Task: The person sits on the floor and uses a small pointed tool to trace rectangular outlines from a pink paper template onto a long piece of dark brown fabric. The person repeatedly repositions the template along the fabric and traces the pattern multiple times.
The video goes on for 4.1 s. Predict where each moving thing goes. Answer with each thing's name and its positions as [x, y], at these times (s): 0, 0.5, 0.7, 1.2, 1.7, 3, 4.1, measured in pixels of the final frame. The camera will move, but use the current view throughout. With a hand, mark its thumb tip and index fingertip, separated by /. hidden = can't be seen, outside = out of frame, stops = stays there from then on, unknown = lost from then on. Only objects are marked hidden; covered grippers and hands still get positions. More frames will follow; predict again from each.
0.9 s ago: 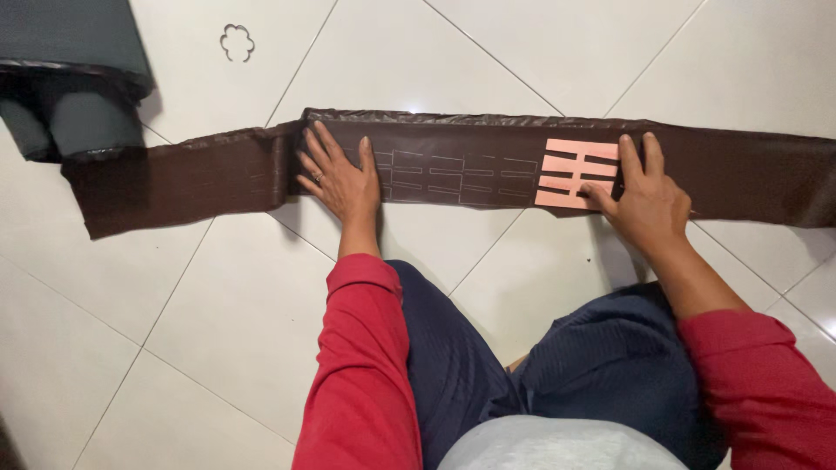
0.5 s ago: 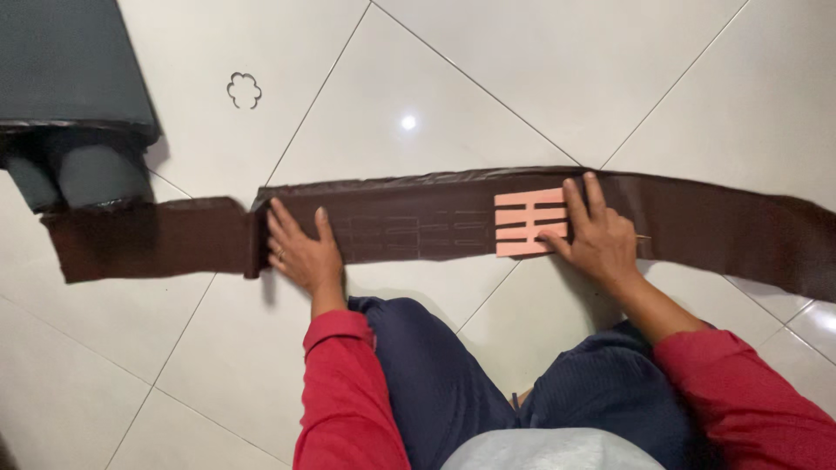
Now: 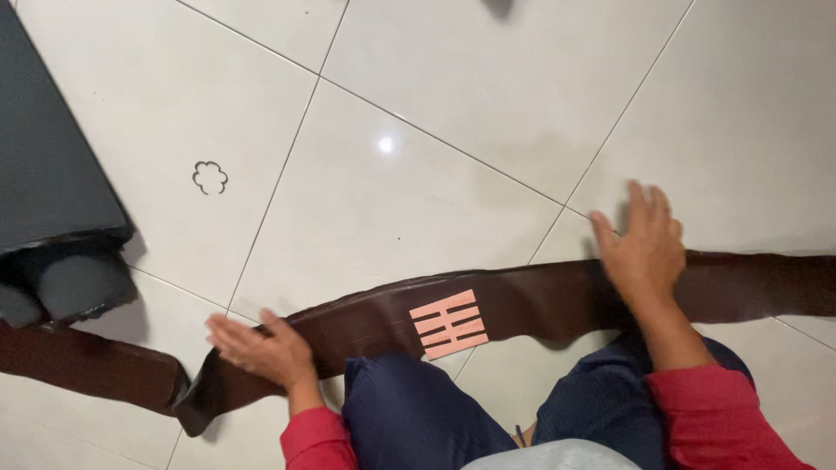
long dark brown fabric strip: [398, 320] [408, 335] [408, 335] [408, 335] [408, 335] [400, 270] [395, 261]
left hand: [270, 310]/[219, 316] [347, 307]/[300, 292] [360, 325]/[316, 310] [372, 352]/[326, 337] [364, 330]/[319, 313] [392, 269]/[347, 243] [482, 309]/[473, 298]
right hand: [594, 221]/[633, 188] [657, 224]/[701, 205] [656, 248]/[700, 231] [667, 272]/[715, 256] [659, 248]/[705, 232] unknown

